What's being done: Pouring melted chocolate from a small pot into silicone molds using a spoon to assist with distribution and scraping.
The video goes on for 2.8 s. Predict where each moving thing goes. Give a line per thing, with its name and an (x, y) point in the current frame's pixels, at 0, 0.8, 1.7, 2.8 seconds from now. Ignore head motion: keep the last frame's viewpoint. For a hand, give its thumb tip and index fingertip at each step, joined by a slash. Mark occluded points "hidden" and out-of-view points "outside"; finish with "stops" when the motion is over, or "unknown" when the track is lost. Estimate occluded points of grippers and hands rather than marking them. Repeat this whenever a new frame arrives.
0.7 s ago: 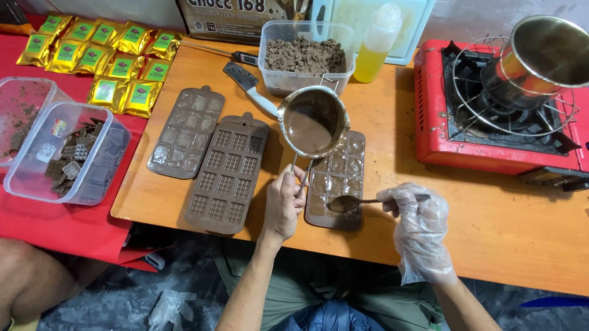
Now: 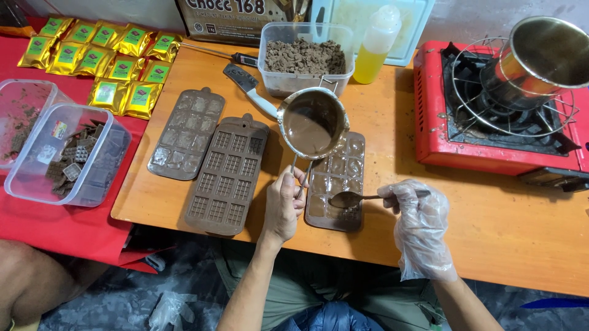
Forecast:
chocolate-coated spoon: (368, 198) (371, 193) (381, 188) (352, 129)
right hand: (397, 182)/(381, 194) (398, 178)/(381, 190) (413, 169)/(398, 181) (377, 118)/(363, 126)

